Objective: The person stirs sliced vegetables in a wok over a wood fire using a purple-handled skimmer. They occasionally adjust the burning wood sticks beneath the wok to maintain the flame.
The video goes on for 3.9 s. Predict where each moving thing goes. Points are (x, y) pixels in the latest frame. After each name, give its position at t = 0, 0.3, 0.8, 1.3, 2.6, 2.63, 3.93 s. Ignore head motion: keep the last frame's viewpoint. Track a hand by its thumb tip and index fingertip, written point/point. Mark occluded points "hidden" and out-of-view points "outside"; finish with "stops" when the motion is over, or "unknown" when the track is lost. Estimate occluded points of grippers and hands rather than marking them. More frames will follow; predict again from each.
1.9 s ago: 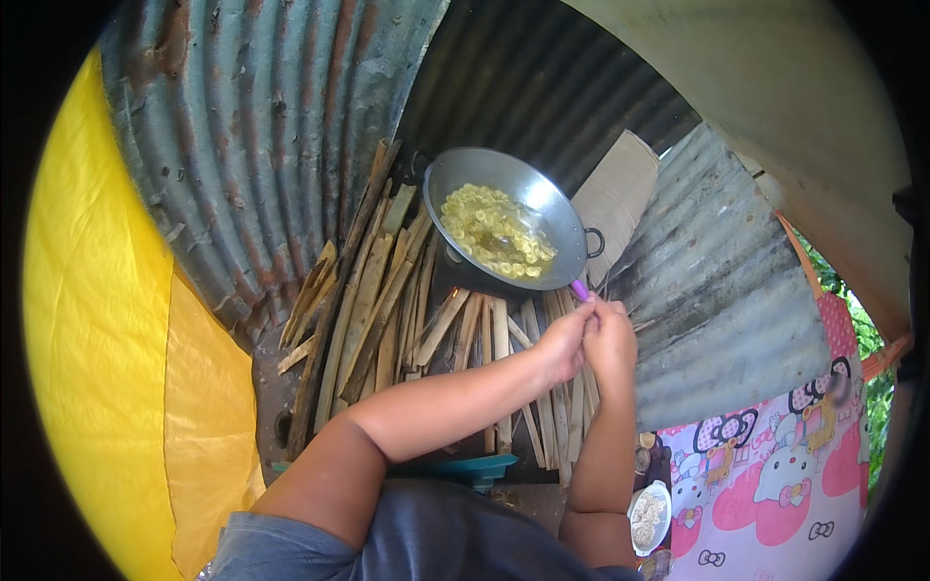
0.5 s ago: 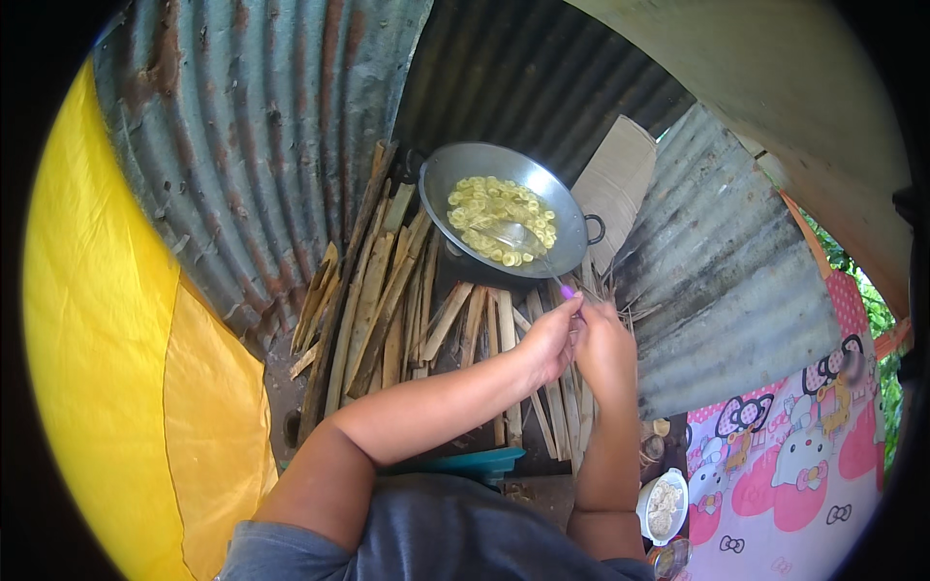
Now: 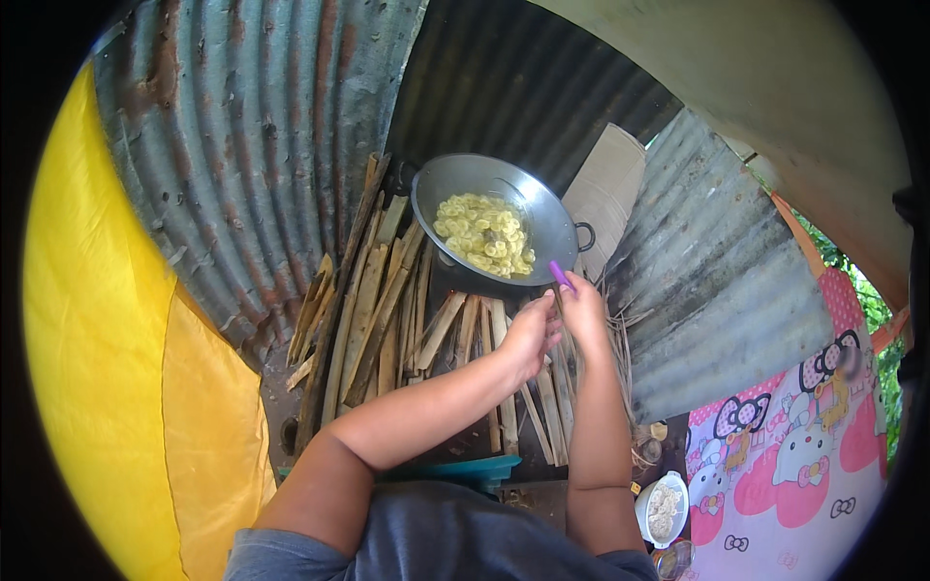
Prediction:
purple-handled wire skimmer: (541, 257) (546, 244) (527, 263) (549, 277) (531, 259) (527, 261) (538, 244)
left hand: (549, 291)/(554, 300) (539, 279)/(542, 287) (543, 290)/(559, 295) (552, 306)/(565, 316) (533, 289)/(547, 295) (535, 290)/(550, 296) (529, 288)/(539, 296)
right hand: (571, 282)/(575, 270) (560, 265)/(565, 252) (562, 316)/(553, 290) (588, 335)/(581, 311) (559, 297)/(559, 281) (559, 300)/(559, 284) (553, 271)/(556, 261)

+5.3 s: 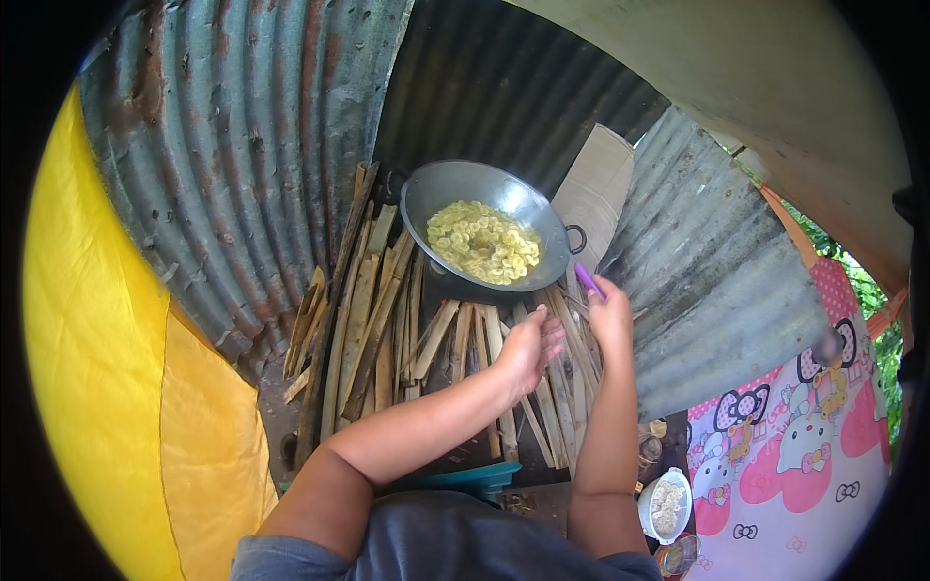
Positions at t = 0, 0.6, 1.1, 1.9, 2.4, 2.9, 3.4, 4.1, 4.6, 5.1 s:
purple-handled wire skimmer: (568, 257) (529, 245) (515, 269) (538, 263) (521, 257) (533, 274) (528, 289) (547, 293) (525, 283) (529, 279)
left hand: (541, 306)/(551, 311) (529, 294)/(537, 298) (543, 311)/(562, 315) (536, 302)/(547, 308) (525, 300)/(534, 304) (529, 294)/(541, 301) (513, 284)/(526, 293) (494, 274)/(517, 272) (526, 270)/(543, 284) (545, 284)/(555, 288)
right hand: (587, 290)/(590, 278) (551, 271)/(553, 258) (556, 322)/(546, 297) (566, 293)/(569, 282) (554, 297)/(553, 278) (577, 331)/(572, 308) (578, 328)/(574, 309) (583, 339)/(582, 317) (549, 320)/(551, 303) (558, 325)/(559, 303)

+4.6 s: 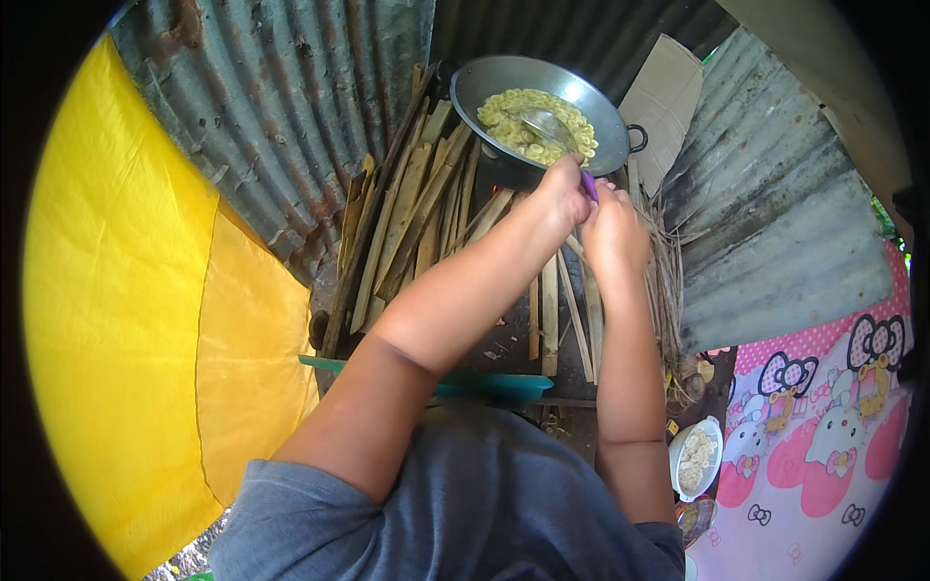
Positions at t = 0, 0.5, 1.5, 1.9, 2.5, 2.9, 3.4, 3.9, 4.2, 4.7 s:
purple-handled wire skimmer: (573, 160) (580, 161) (591, 125) (589, 128) (596, 150) (604, 158) (602, 155) (627, 140) (603, 150) (572, 131)
left hand: (579, 155)/(597, 172) (600, 173)/(609, 180) (614, 127)/(626, 133) (606, 120)/(617, 127) (617, 163)/(631, 168) (633, 183)/(646, 191) (599, 198)/(605, 192) (609, 191)/(614, 186) (581, 195)/(586, 188) (580, 172)/(588, 178)
right hand: (597, 202)/(601, 185) (606, 207)/(608, 185) (622, 170)/(632, 133) (505, 262)/(510, 146) (623, 179)/(616, 164) (650, 198)/(651, 194) (651, 194)/(644, 179) (662, 178)/(661, 171) (630, 174)/(629, 171) (605, 166)/(605, 154)

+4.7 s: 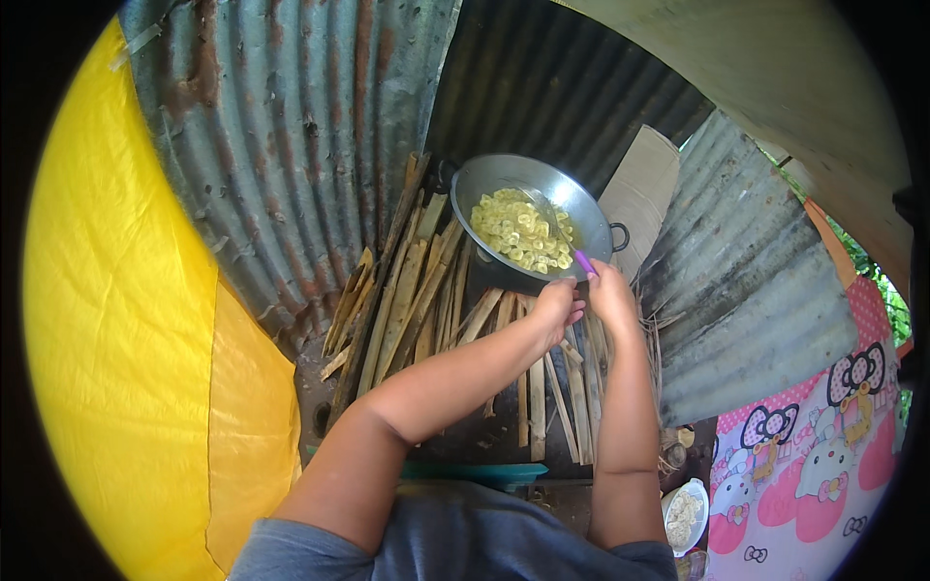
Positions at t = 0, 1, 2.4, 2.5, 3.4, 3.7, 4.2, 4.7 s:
purple-handled wire skimmer: (564, 240) (565, 269) (614, 239) (608, 246) (577, 258) (586, 274) (608, 257) (594, 219)
left hand: (570, 279)/(577, 283) (557, 296)/(572, 301) (579, 292)/(595, 299) (580, 288)/(595, 296) (578, 291)/(593, 296) (578, 301)/(590, 303) (577, 293)/(586, 293) (563, 284)/(567, 283)
right hand: (593, 273)/(592, 261) (603, 313)/(599, 298) (636, 277)/(638, 269) (623, 279)/(624, 274) (603, 297)/(599, 282) (623, 310)/(619, 296) (632, 286)/(631, 274) (616, 251)/(616, 245)

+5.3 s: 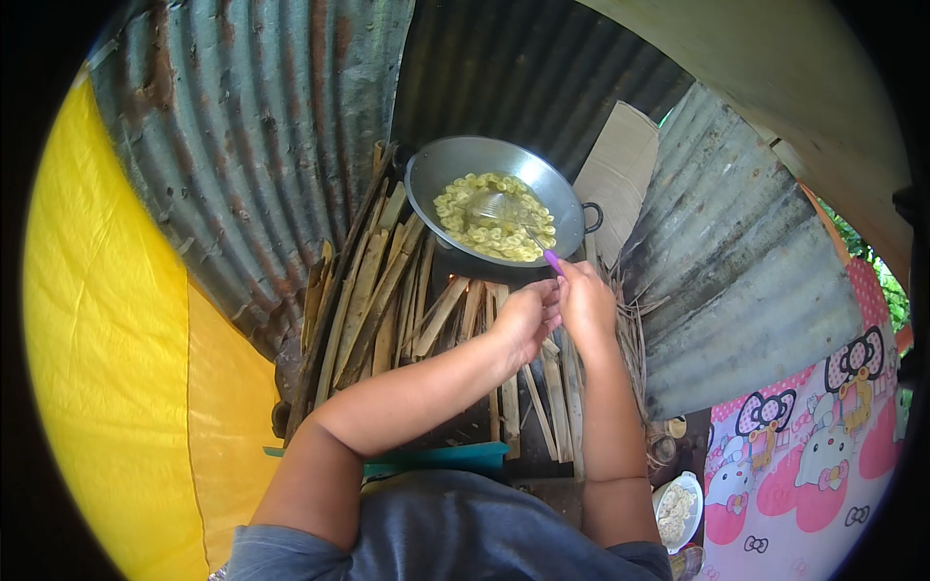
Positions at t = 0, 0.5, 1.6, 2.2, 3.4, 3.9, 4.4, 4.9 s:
purple-handled wire skimmer: (535, 241) (546, 254) (525, 218) (553, 261) (572, 206) (535, 245) (557, 231) (557, 201)
left hand: (548, 282)/(560, 281) (542, 290)/(551, 286) (532, 281)/(539, 274) (553, 307)/(564, 302) (539, 296)/(547, 287) (544, 281)/(550, 285) (541, 282)/(546, 285) (526, 275)/(529, 277)
right hand: (574, 283)/(570, 268) (582, 301)/(580, 286) (557, 251)/(559, 234) (597, 307)/(590, 287) (589, 242)/(594, 234) (577, 285)/(576, 267) (590, 271)/(593, 258) (578, 241)/(583, 233)

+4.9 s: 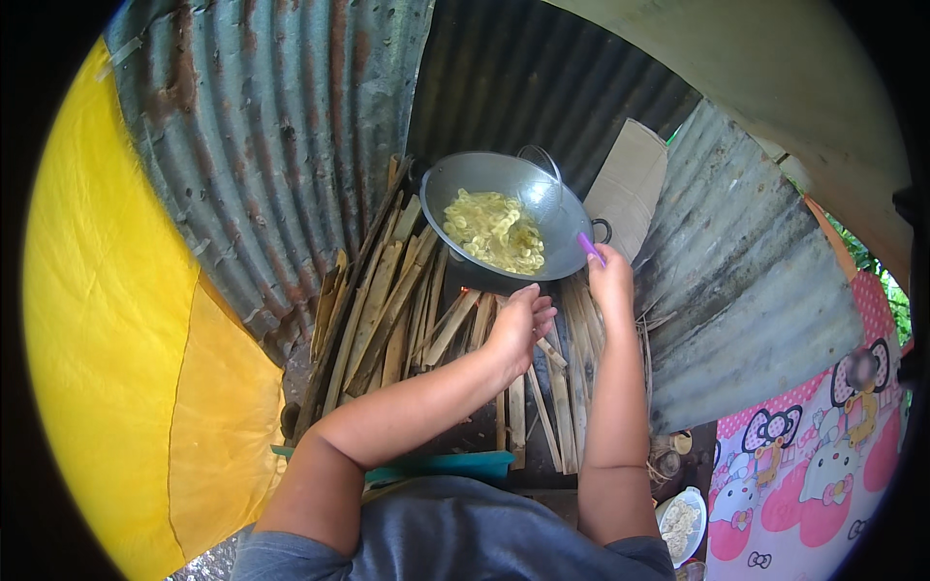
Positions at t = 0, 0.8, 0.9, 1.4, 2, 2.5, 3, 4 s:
purple-handled wire skimmer: (567, 216) (533, 256) (535, 257) (583, 233) (557, 233) (550, 249) (586, 229) (545, 249)
left hand: (535, 287)/(539, 289) (540, 299)/(546, 300) (540, 299)/(547, 300) (545, 299)/(553, 299) (538, 296)/(545, 297) (545, 312)/(554, 313) stops
right hand: (587, 256)/(592, 248) (563, 293)/(566, 281) (565, 292)/(568, 279) (602, 286)/(607, 275) (579, 263)/(584, 252) (572, 292)/(576, 278) (597, 280)/(604, 269) (573, 287)/(577, 273)

